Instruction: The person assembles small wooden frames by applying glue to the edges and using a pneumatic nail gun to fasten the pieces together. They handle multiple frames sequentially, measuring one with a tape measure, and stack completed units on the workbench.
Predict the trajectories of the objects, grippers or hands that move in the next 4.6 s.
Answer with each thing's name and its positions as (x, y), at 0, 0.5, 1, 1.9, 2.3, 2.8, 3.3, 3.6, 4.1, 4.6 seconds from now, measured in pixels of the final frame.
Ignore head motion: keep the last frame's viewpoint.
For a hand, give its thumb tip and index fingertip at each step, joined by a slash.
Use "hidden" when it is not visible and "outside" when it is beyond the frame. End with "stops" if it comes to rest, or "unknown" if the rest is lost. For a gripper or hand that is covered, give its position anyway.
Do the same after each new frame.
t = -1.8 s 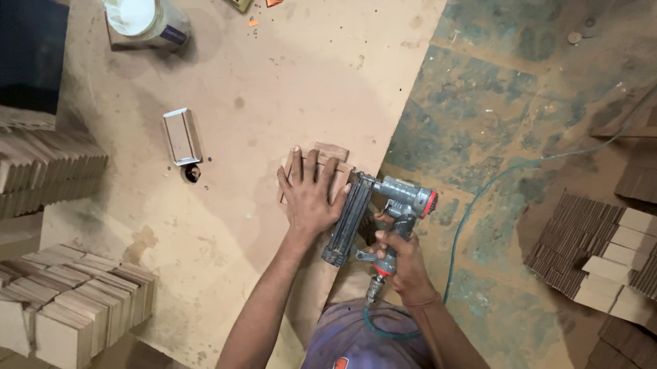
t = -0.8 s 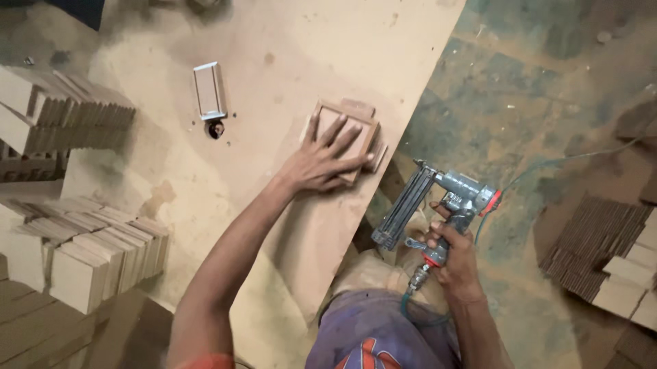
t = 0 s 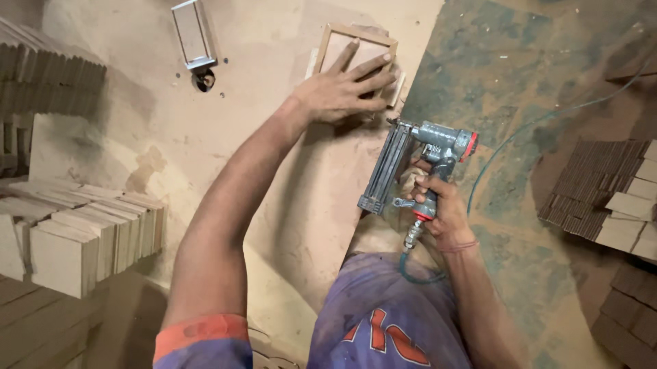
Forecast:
grey and red pneumatic nail gun: (421, 164) (415, 161) (413, 157) (413, 158) (413, 157) (416, 156) (416, 156) (436, 157) (378, 164) (378, 163)
left hand: (360, 111)/(382, 103) (358, 111)/(377, 106) (357, 111)/(385, 103) (358, 123)/(381, 98) (357, 124)/(382, 97) (357, 123)/(379, 98) (358, 122)/(381, 97) (365, 121)/(370, 86) (363, 154)/(347, 150) (364, 152)/(348, 147)
right hand: (420, 178)/(412, 162) (412, 173)/(404, 157) (410, 173)/(405, 157) (412, 178)/(407, 161) (411, 177)/(407, 160) (413, 178)/(407, 161) (414, 179)/(410, 161) (438, 162)/(423, 151) (364, 200)/(377, 160) (364, 201)/(380, 166)

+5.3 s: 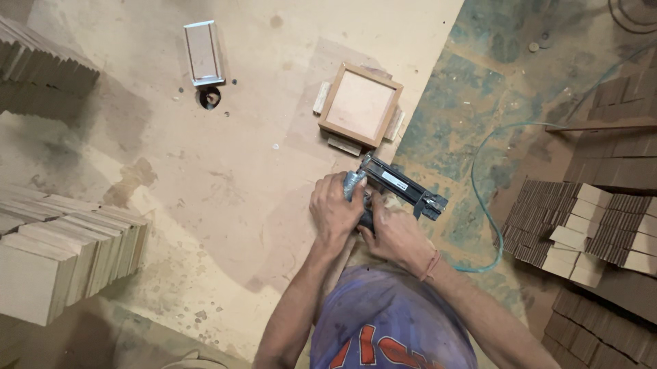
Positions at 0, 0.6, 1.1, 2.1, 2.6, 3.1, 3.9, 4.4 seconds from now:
grey and red pneumatic nail gun: (385, 193) (386, 192) (434, 171) outside stops
square wooden box: (360, 106) (360, 106) (360, 106) (306, 221) (274, 256) hidden hidden (294, 251)
left hand: (362, 181)/(346, 174) (363, 181)/(347, 174) (373, 153)/(339, 130) (304, 274)/(285, 225) (334, 349)/(322, 333) outside outside outside
right hand: (362, 229)/(376, 189) (361, 230)/(379, 190) (435, 207)/(454, 158) (351, 136)/(306, 109) (309, 262)/(244, 253) outside outside outside

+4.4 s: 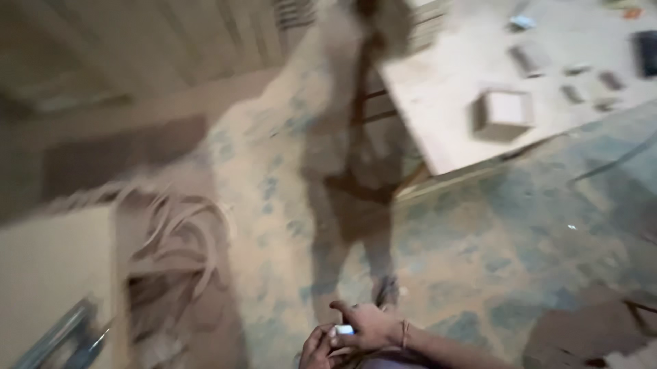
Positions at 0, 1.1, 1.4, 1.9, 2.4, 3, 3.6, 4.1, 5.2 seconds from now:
square wooden box: (504, 112) (504, 112) (504, 112) (504, 112) (504, 112) (504, 112) (504, 112) (504, 112) (462, 140)
small tape measure: (344, 330) (562, 162) (557, 169) (562, 166) (563, 162) (581, 132) (545, 90) (538, 88) (534, 141)
left hand: (331, 323)/(335, 317) (470, 103)/(464, 110) (476, 101)/(469, 104) (477, 103)/(469, 108) (479, 100)/(471, 106) (462, 135)/(460, 142) (464, 142)/(463, 151) (464, 145)/(462, 153) (485, 154)/(437, 134)
right hand: (336, 337)/(333, 301) (559, 164)/(554, 159) (549, 167)/(549, 173) (558, 160)/(559, 166) (559, 156)/(561, 162) (576, 128)/(576, 129) (547, 86)/(549, 85) (538, 87)/(540, 85) (518, 118)/(503, 128)

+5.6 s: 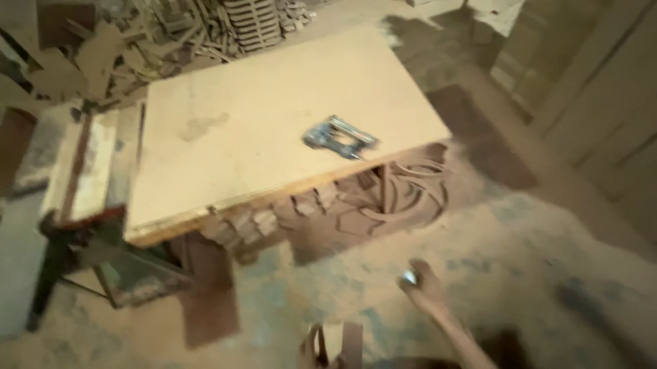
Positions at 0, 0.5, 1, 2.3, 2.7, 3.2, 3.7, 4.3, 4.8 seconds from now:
square wooden box: (337, 346) hidden hidden outside outside outside stops
small tape measure: (410, 277) (253, 150) hidden hidden hidden hidden hidden hidden hidden
left hand: (349, 321)/(316, 295) (236, 268)/(204, 260) unknown
right hand: (400, 281)/(409, 263) (259, 185)/(263, 151) outside outside outside outside outside outside outside

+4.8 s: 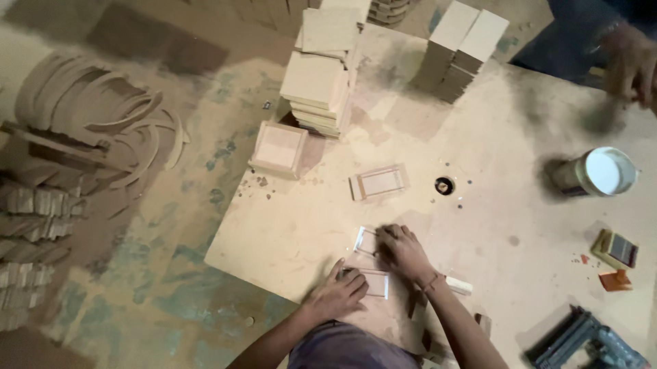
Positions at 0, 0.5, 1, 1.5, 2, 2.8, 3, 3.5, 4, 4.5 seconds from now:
grooved side piece with glued ends: (376, 244) (374, 255) stops
square MDF panel: (311, 79) (311, 79) (317, 80) (318, 76) (399, 226) (389, 244) (387, 242) (382, 244) (383, 241) (386, 246)
square MDF panel: hidden hidden hidden hidden (387, 235) (369, 326) stops
left hand: (365, 303)/(367, 284) (357, 211)/(344, 183) (339, 84)/(296, 49) (344, 84)/(306, 49) (366, 236)/(375, 229) (351, 259)/(356, 253) (360, 254)/(359, 234) (364, 255)/(360, 232) (365, 253)/(362, 234) (355, 256)/(351, 244)
right hand: (376, 254)/(374, 227) (391, 242)/(397, 225) (392, 265)/(398, 252) (391, 270)/(394, 254) (401, 248)/(399, 246) (404, 253)/(402, 244) (404, 251)/(403, 243) (401, 259)/(398, 249) (404, 258)/(403, 247) (398, 269)/(419, 240)

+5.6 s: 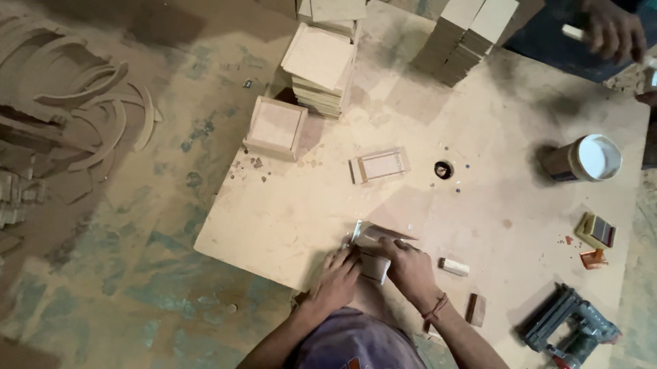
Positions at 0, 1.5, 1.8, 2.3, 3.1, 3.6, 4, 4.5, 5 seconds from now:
plain grooved side piece: (382, 165) (382, 165) (382, 165) (396, 171) (392, 262) (455, 281) (451, 273) (436, 266) (421, 258)
plain grooved side piece: (366, 169) (366, 169) (366, 169) (389, 171) (372, 249) (282, 234) (295, 225) (325, 226) (345, 230)
left hand: (356, 275)/(362, 259) (360, 279)/(364, 261) (360, 279)/(364, 263) (393, 193)/(395, 157) (382, 268)/(381, 233) (283, 216)/(297, 201) (297, 244)/(298, 201) (337, 245)/(332, 204) (353, 248)/(353, 217)
right hand: (398, 259)/(383, 238) (381, 268)/(374, 241) (390, 280)/(383, 244) (402, 263)/(407, 235) (384, 282)/(391, 256) (473, 298)/(460, 257) (432, 283)/(457, 251) (419, 279)/(442, 249) (413, 270)/(427, 239)

